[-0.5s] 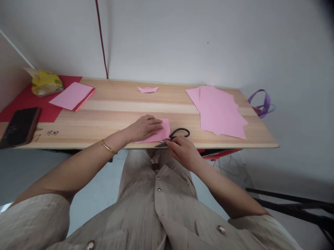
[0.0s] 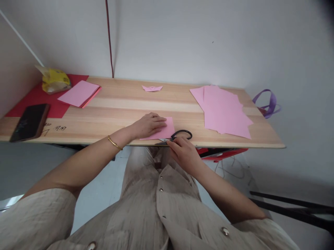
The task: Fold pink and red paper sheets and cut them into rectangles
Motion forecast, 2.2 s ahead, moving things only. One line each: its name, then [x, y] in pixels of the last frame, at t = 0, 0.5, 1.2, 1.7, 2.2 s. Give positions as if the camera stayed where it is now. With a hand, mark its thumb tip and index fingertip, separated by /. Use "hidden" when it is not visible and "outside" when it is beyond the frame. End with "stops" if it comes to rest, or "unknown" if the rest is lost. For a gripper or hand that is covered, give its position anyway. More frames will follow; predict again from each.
black-handled scissors: [174, 138] [165, 137] [157, 138] [146, 157] [206, 121]
small folded pink paper: [158, 128] [157, 128] [158, 128] [159, 128] [156, 134]
left hand: [162, 129]/[168, 126] [161, 129]/[167, 126] [161, 129]/[167, 128] [159, 127]/[167, 126] [162, 141]/[161, 126]
right hand: [170, 146]/[165, 142] [164, 146]/[160, 143] [156, 146]/[153, 146] [149, 165]/[142, 163] [198, 126]/[196, 122]

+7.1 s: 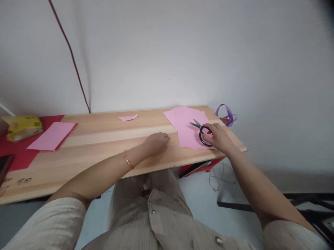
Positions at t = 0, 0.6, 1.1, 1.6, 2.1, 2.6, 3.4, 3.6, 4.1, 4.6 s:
black-handled scissors: [202, 131] [216, 124] [205, 129] [203, 132] stops
large pink paper sheet: [192, 128] [191, 133] [143, 159] [138, 156] [137, 160] [136, 162] [140, 176] [139, 178] [137, 172] [142, 170]
left hand: [165, 145]/[167, 145] [178, 152]/[178, 152] [136, 198]/[141, 178] [125, 190]/[136, 183] [104, 164]/[117, 162] [119, 174]/[114, 168] [122, 182]/[127, 180] [124, 182]/[128, 182] [117, 178]/[119, 178] [119, 166]/[119, 171]
right hand: [202, 136]/[201, 127] [216, 126]/[217, 119] [190, 141]/[189, 130] [173, 166]/[168, 167] [159, 144]/[165, 150] [157, 144]/[161, 145] [160, 154]/[163, 157] [161, 155]/[165, 159] [160, 151]/[166, 152] [166, 146]/[166, 152]

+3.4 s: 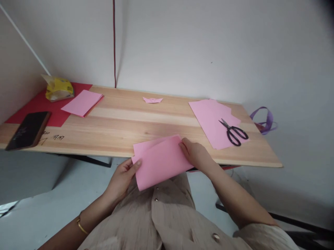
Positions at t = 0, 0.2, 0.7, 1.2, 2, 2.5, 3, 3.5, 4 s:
large pink paper sheet: [162, 161] [163, 163] [165, 157] [173, 157] [174, 155] [169, 154] [169, 154] [170, 153] [169, 151]
left hand: [143, 161]/[145, 161] [144, 162]/[146, 163] [139, 157]/[138, 157] [143, 146]/[141, 151] [147, 145]/[144, 146] [145, 144]/[139, 146] [142, 141]/[137, 143] [140, 138]/[136, 141] [140, 133]/[135, 137]
right hand: [181, 144]/[183, 148] [183, 145]/[185, 150] [186, 141]/[191, 144] [195, 138]/[191, 144] [195, 138]/[194, 146] [192, 140]/[190, 146] [191, 140]/[189, 143] [194, 139]/[192, 147] [193, 137]/[190, 144]

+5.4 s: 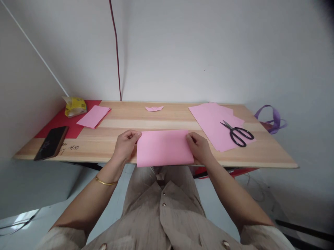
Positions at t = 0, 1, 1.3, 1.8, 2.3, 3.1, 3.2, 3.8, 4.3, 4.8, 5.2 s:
large pink paper sheet: [165, 148] [164, 137] [164, 137] [164, 138] stops
left hand: [143, 133]/[140, 136] [153, 128]/[158, 128] [158, 130]/[157, 133] [162, 146]/[158, 132] [161, 149]/[164, 135] [161, 149]/[164, 134] [161, 148]/[164, 134] [180, 180]/[172, 149] [150, 170]/[146, 151] [147, 167]/[147, 151] [148, 168]/[146, 151]
right hand: [188, 135]/[187, 142] [180, 130]/[176, 129] [180, 130]/[177, 129] [180, 130]/[177, 130] [181, 128]/[178, 128] [181, 167]/[188, 149] [176, 165]/[183, 145] [170, 168]/[170, 151] [170, 169]/[172, 150] [152, 172]/[156, 152] [181, 170]/[185, 154]

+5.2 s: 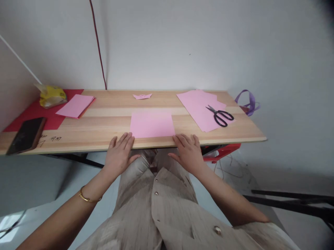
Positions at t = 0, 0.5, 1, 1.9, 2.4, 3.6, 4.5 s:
large pink paper sheet: [152, 124] [149, 126] [152, 137] [154, 149] [149, 153] [149, 152] [146, 144]
left hand: [139, 152]/[136, 137] [134, 152]/[135, 141] [127, 146]/[129, 152] [138, 152]/[139, 155] [131, 153]/[135, 151] [121, 147]/[121, 148] [119, 134]/[118, 139]
right hand: [170, 151]/[174, 136] [154, 154]/[153, 139] [164, 156]/[162, 149] [176, 146]/[174, 140] [175, 143]/[177, 130] [171, 135]/[172, 141] [169, 129]/[170, 132]

